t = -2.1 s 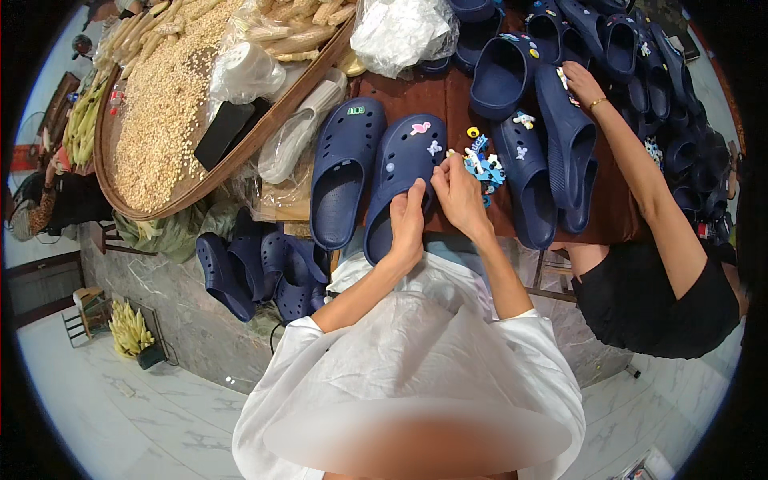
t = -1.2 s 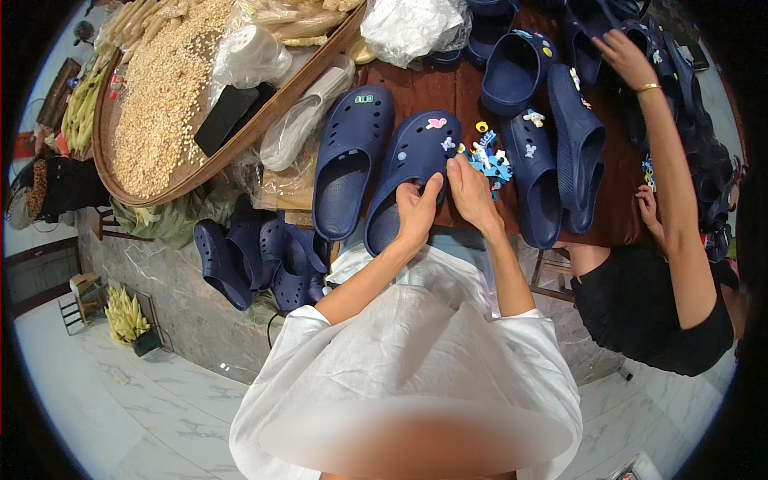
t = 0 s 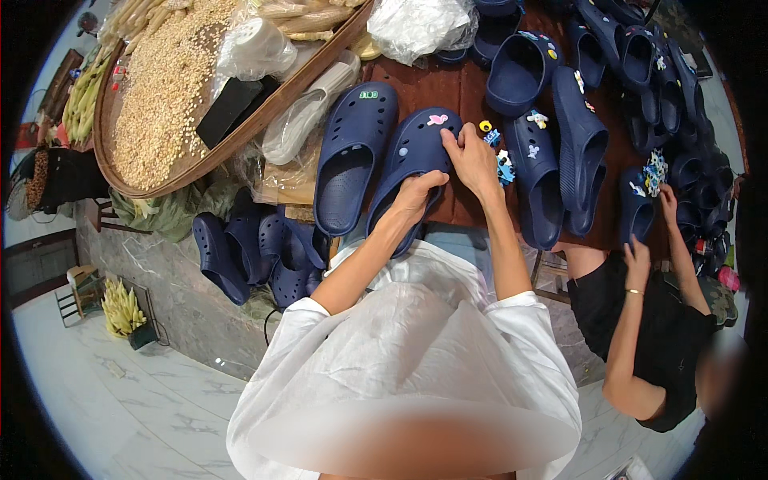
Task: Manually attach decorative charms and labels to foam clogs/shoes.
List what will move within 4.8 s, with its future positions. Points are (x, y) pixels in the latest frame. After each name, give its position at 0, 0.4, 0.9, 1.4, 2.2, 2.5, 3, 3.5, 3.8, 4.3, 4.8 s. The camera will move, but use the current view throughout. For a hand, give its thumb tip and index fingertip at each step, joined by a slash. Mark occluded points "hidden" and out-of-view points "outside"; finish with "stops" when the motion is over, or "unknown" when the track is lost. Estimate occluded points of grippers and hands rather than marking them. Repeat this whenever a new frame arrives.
navy foam clog: (412, 172) (413, 172) (411, 178) (413, 181) (412, 179) (415, 177) (412, 184) stops
pink charm: (438, 119) (438, 119) (443, 133) hidden hidden (470, 133) hidden hidden hidden hidden hidden
small round pale blue charm: (403, 151) (403, 151) (403, 151) (403, 151) (403, 151) (403, 151) (403, 151) (403, 151) (403, 151) (402, 180) hidden
left hand: (444, 176)/(444, 168) (442, 175)/(443, 169) (444, 191)/(446, 181) (447, 196)/(442, 195) (432, 186)/(440, 171) (424, 183)/(433, 170) (426, 179)/(426, 179) (415, 179)/(428, 173) (394, 178)/(407, 176) (404, 185)/(407, 176) (407, 188)/(408, 173)
right hand: (443, 133)/(463, 143) (464, 143)/(468, 146) (444, 138)/(448, 121) (442, 135)/(452, 132) (450, 137)/(459, 138) (464, 133)/(468, 136) (481, 139)/(485, 140) (424, 154)/(422, 153) (421, 162)/(418, 158) (416, 174)/(409, 164) (404, 174)/(406, 166)

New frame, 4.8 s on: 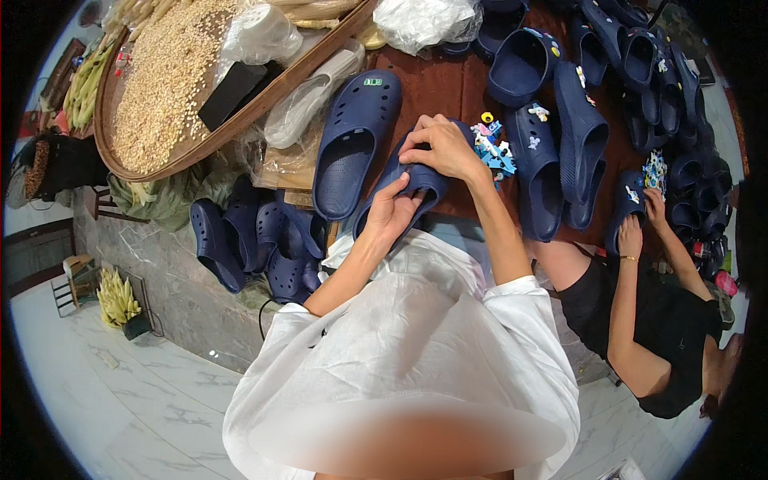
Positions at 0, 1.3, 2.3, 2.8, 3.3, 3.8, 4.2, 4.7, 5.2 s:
navy foam clog: (410, 175) (413, 181) (273, 229) (279, 227) stops
navy foam clog: (626, 208) (626, 208) (626, 208) (420, 103) (439, 149) (423, 157) (420, 156) (420, 171) (418, 175)
small green and pink charm: hidden hidden hidden hidden hidden (446, 138) (444, 137) (445, 162) hidden
left hand: (407, 175)/(408, 162) (416, 195)/(423, 178) (262, 233)/(267, 228) (276, 235)/(288, 234) (332, 178)/(334, 166) (413, 195)/(409, 169) (435, 145)/(438, 142) (434, 156)/(439, 162) (433, 162)/(432, 162)
right hand: (405, 161)/(407, 153) (485, 148)/(488, 134) (468, 165)/(468, 155) (444, 103)/(435, 106) (431, 153)/(437, 149) (455, 149)/(465, 147) (439, 138)/(453, 144) (439, 165)/(453, 179) (450, 162)/(451, 175)

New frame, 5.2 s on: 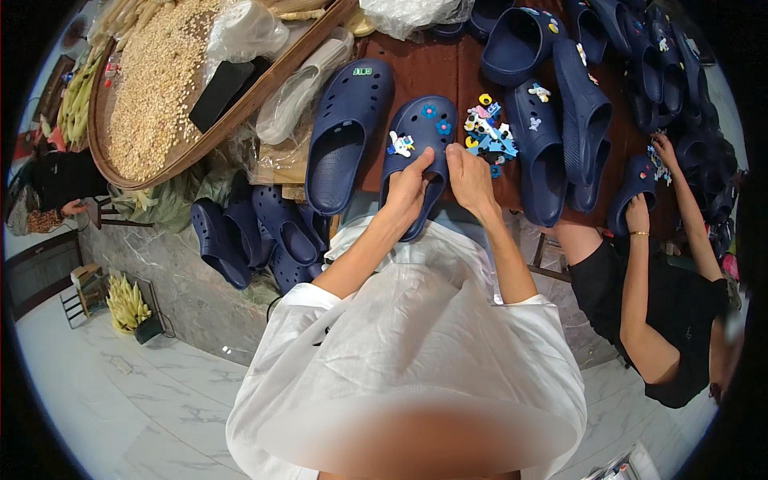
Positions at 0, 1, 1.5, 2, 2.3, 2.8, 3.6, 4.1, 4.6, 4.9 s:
blue flower charm: (430, 110) (430, 110) (430, 110) (436, 116) (440, 119) (470, 115) hidden hidden hidden hidden
white cartoon character charm: (401, 144) (401, 144) (401, 144) (401, 144) (401, 144) (401, 144) (420, 150) (420, 144) (482, 115) hidden
left hand: (431, 148)/(430, 148) (429, 147)/(431, 137) (432, 151)/(435, 141) (438, 158)/(439, 140) (437, 158)/(437, 137) (395, 156)/(411, 150) (402, 165)/(418, 160) (397, 161)/(414, 155) (383, 158)/(402, 155) (412, 161)/(418, 156)
right hand: (448, 147)/(451, 160) (437, 128)/(464, 132) (465, 116)/(473, 118) (434, 123)/(436, 103) (432, 123)/(443, 115) (467, 119)/(475, 111) (419, 164)/(425, 142) (416, 146)/(429, 142) (490, 120)/(489, 113) (474, 138)/(479, 125)

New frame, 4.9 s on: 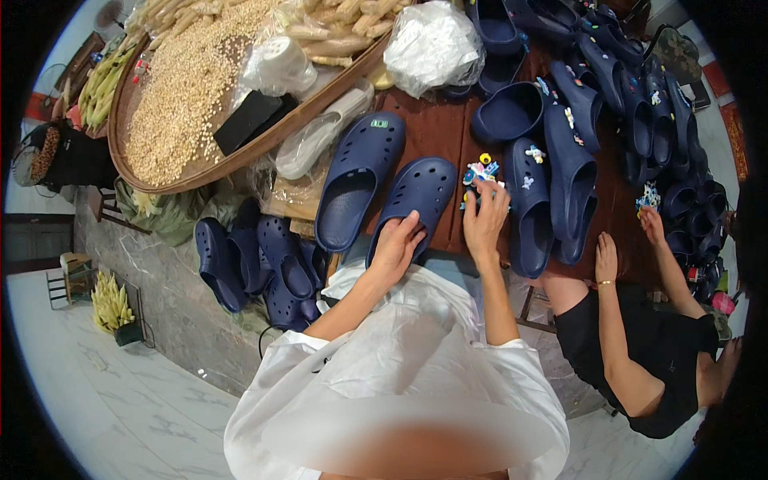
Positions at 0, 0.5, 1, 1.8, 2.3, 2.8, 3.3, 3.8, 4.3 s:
navy foam clog: (414, 209) (404, 207) (227, 256) (262, 245) (265, 254) stops
navy foam clog with green label: (359, 180) (359, 180) (359, 180) (359, 180) (359, 180) (357, 177) (366, 178) (398, 225) (397, 218)
left hand: (414, 211)/(419, 207) (381, 221)/(384, 223) (224, 266)/(226, 260) (256, 250)/(258, 248) (248, 252)/(234, 244) (370, 197)/(363, 177) (358, 159)/(369, 152) (395, 222)/(398, 216) (397, 225)/(398, 214)
right hand: (471, 194)/(476, 182) (454, 212)/(455, 204) (454, 210)/(451, 202) (450, 215)/(450, 208) (451, 216)/(450, 209) (453, 219)/(453, 211) (465, 196)/(484, 176) (469, 200)/(475, 182) (495, 206)/(491, 189)

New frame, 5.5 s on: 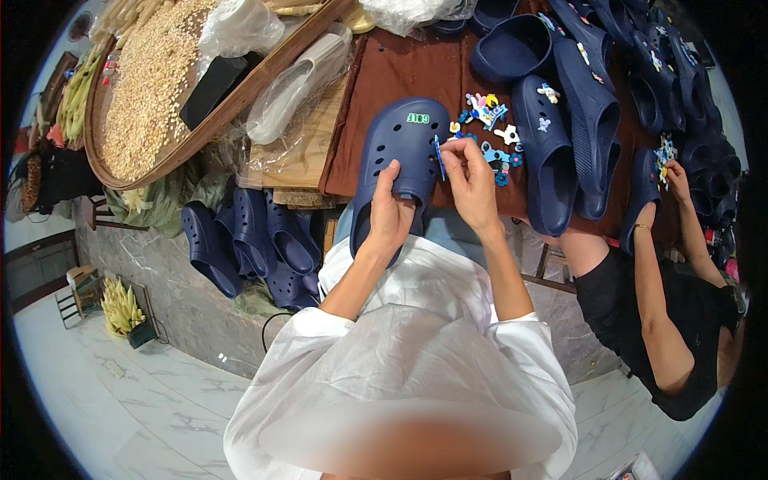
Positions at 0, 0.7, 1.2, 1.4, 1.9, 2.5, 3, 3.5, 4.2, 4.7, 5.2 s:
navy foam clog with green label: (396, 170) (398, 173) (390, 176) (393, 177) (392, 178) (391, 176) (395, 176) (394, 178) (386, 178) (378, 175) (358, 169)
blue Alice banner charm: (439, 157) (439, 168) (423, 169) (427, 171) (430, 171) (431, 168) (434, 171) (435, 179) (426, 176) (420, 181) (392, 169)
pale blue heart charm: hidden hidden hidden hidden hidden (437, 133) (440, 137) (443, 148) (437, 145) (433, 149) (400, 136)
blue Alice banner charm: hidden hidden hidden hidden hidden hidden hidden hidden hidden (474, 171) (455, 180)
left hand: (395, 161)/(405, 152) (412, 183)/(417, 175) (397, 183)/(402, 178) (397, 183)/(401, 176) (402, 182)/(402, 171) (405, 177)/(409, 167) (406, 184)/(409, 170) (404, 191)/(402, 171) (383, 169)/(386, 160) (365, 175)/(375, 163) (338, 173)/(346, 156)
right hand: (440, 157)/(448, 151) (437, 166)/(450, 143) (419, 171)/(435, 146) (440, 174)/(446, 159) (486, 146)/(492, 142) (440, 140)/(445, 134) (439, 141)/(448, 119) (442, 150)/(444, 116) (453, 137)/(451, 117) (476, 176)/(482, 166) (463, 183)/(464, 177)

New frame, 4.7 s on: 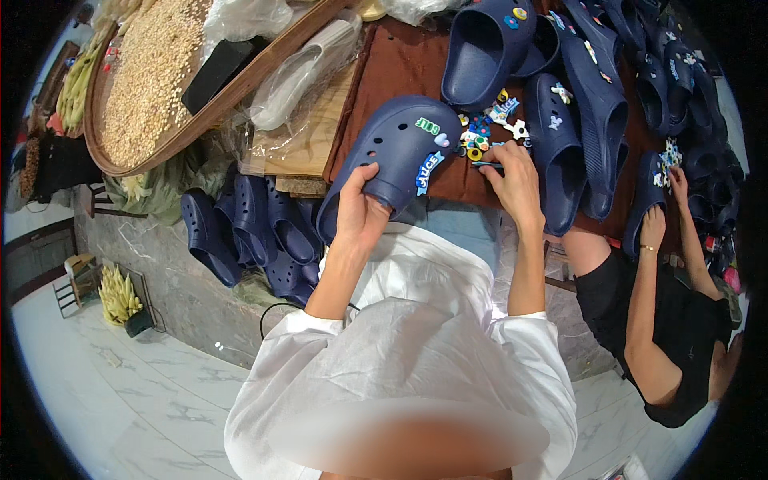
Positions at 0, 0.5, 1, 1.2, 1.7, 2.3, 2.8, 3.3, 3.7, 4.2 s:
navy foam clog with green label: (384, 166) (364, 159) (370, 161) (385, 167) (386, 169) (378, 173) (380, 169) (386, 169) stops
white cartoon character charm: hidden hidden hidden hidden (495, 130) (404, 167) (395, 162) (388, 167) stops
blue Alice banner charm: (427, 173) (399, 160) (407, 164) (428, 176) (434, 188) (433, 203) (427, 201) (423, 208) (423, 207) (430, 199)
pale blue heart charm: (442, 140) (408, 126) (418, 131) (443, 144) (454, 160) hidden hidden hidden hidden (457, 177)
blue Alice banner charm: (484, 164) (465, 173) (465, 165) (465, 165) (465, 165) hidden hidden hidden hidden hidden
left hand: (371, 165)/(381, 153) (344, 162)/(352, 145) (353, 163)/(360, 147) (374, 168)/(378, 154) (384, 174)/(389, 162) (406, 181)/(403, 157) (401, 163)/(396, 149) (395, 165)/(388, 152) (397, 161)/(391, 151) (390, 155)/(387, 147)
right hand: (483, 169)/(490, 159) (470, 176)/(471, 170) (508, 155)/(507, 135) (510, 137)/(510, 124) (509, 134)/(495, 117) (414, 158)/(413, 150) (411, 158)/(409, 149) (415, 166)/(412, 157) (415, 166)/(411, 156) (483, 154)/(480, 144)

